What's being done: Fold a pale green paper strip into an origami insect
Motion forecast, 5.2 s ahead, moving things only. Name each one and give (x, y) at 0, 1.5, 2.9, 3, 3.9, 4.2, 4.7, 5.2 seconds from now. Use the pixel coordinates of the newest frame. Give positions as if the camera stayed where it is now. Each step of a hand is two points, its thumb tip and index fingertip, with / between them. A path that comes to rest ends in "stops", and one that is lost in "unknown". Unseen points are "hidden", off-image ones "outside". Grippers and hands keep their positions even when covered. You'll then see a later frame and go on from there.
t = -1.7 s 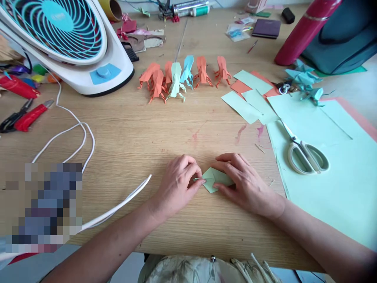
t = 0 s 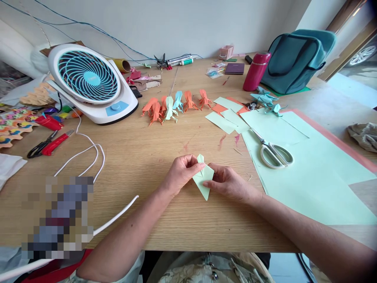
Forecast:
folded pale green origami paper: (203, 177) (205, 181) (204, 184) (204, 184) (203, 184) (204, 184) (203, 185) (204, 187)
left hand: (208, 164)/(196, 169) (212, 169)/(205, 173) (211, 167)/(203, 174) (211, 168)/(202, 175) (213, 170)/(203, 175) (213, 170)/(202, 176) (212, 169)/(201, 175) (209, 166)/(198, 176)
right hand: (201, 184)/(205, 182) (202, 174)/(210, 181) (203, 179)/(210, 183) (202, 179)/(210, 184) (202, 176)/(209, 183) (202, 176)/(209, 184) (204, 175)/(209, 184) (204, 175)/(213, 186)

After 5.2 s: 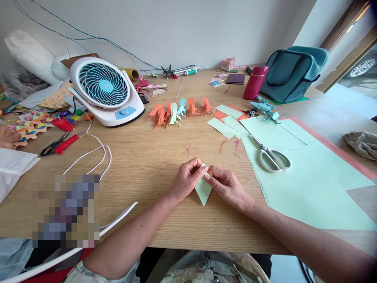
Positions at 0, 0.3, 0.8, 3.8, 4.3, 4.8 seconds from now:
folded pale green origami paper: (204, 186) (204, 186) (205, 185) (200, 170) stops
left hand: (209, 167)/(199, 176) (210, 167)/(200, 175) (210, 168)/(201, 176) (203, 161)/(196, 167) stops

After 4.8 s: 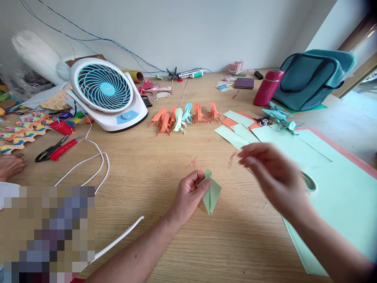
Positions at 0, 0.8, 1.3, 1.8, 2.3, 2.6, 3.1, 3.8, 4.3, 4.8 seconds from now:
folded pale green origami paper: (210, 191) (215, 201) (214, 205) (216, 206) (215, 206) (215, 208) (215, 210) (217, 209) (216, 211) (213, 210)
left hand: (213, 179)/(206, 187) (217, 186)/(207, 194) (214, 182)/(211, 189) (213, 184)/(210, 191) stops
right hand: (238, 162)/(234, 158) (215, 182)/(217, 187) (214, 182)/(216, 188) (214, 183)/(217, 187) (213, 184)/(217, 188) (214, 183)/(218, 188) (214, 184)/(217, 187) (213, 184)/(215, 188) stops

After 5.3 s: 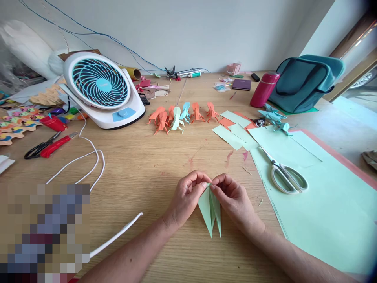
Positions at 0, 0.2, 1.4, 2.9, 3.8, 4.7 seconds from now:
folded pale green origami paper: (210, 207) (210, 207) (210, 220) (214, 206) stops
left hand: (207, 182)/(209, 187) (209, 180)/(206, 189) (203, 190)/(204, 193) (211, 183)/(208, 191) (209, 183)/(201, 192) (210, 184)/(204, 193)
right hand: (210, 185)/(211, 188) (210, 186)/(210, 189) (212, 198)/(214, 201) (208, 196)/(210, 202) stops

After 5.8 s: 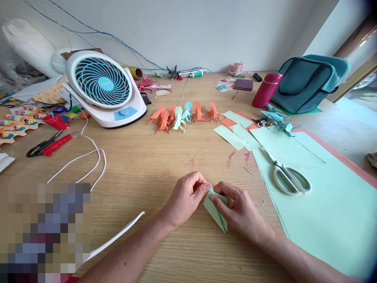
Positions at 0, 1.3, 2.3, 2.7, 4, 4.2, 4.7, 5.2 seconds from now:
folded pale green origami paper: (216, 208) (217, 204) (214, 190) (217, 192) (211, 192) (211, 194) (211, 194) (210, 198)
left hand: (210, 183)/(203, 192) (210, 182)/(205, 189) (210, 180)/(206, 184) (211, 178)/(209, 182) (214, 186)/(202, 191) (212, 187)/(203, 192) (213, 186)/(202, 193) (211, 185)/(200, 194)
right hand: (211, 197)/(212, 202) (212, 194)/(213, 199) (211, 193)/(218, 201) (224, 181)/(206, 189) (209, 191)/(214, 197) (208, 193)/(214, 198) (208, 192)/(217, 200) (208, 195)/(217, 203)

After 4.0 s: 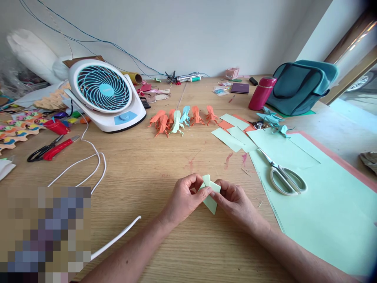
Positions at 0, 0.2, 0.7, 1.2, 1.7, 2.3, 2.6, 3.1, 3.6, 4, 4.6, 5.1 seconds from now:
folded pale green origami paper: (209, 193) (209, 195) (209, 195) (208, 199) (209, 202) (208, 199) (208, 196) (209, 193) (213, 195) (212, 193) (215, 191) (212, 190)
left hand: (211, 188)/(200, 193) (210, 188)/(201, 194) (210, 188)/(200, 195) (209, 186)/(198, 196) (212, 185)/(201, 194) (209, 183)/(199, 193) (212, 186)/(200, 194) (210, 186)/(206, 193) (216, 190)/(207, 198) (214, 188)/(209, 194) (219, 188)/(213, 190) (217, 187)/(209, 183)
right hand: (206, 192)/(212, 198) (206, 194)/(212, 200) (206, 193)/(215, 201) (206, 196)/(215, 204) (206, 192)/(209, 200) (206, 197)/(210, 201) (206, 193)/(213, 200) (207, 192)/(215, 199) (215, 183)/(217, 191) (216, 182)/(216, 190) (218, 180)/(216, 182) (219, 181)/(214, 183)

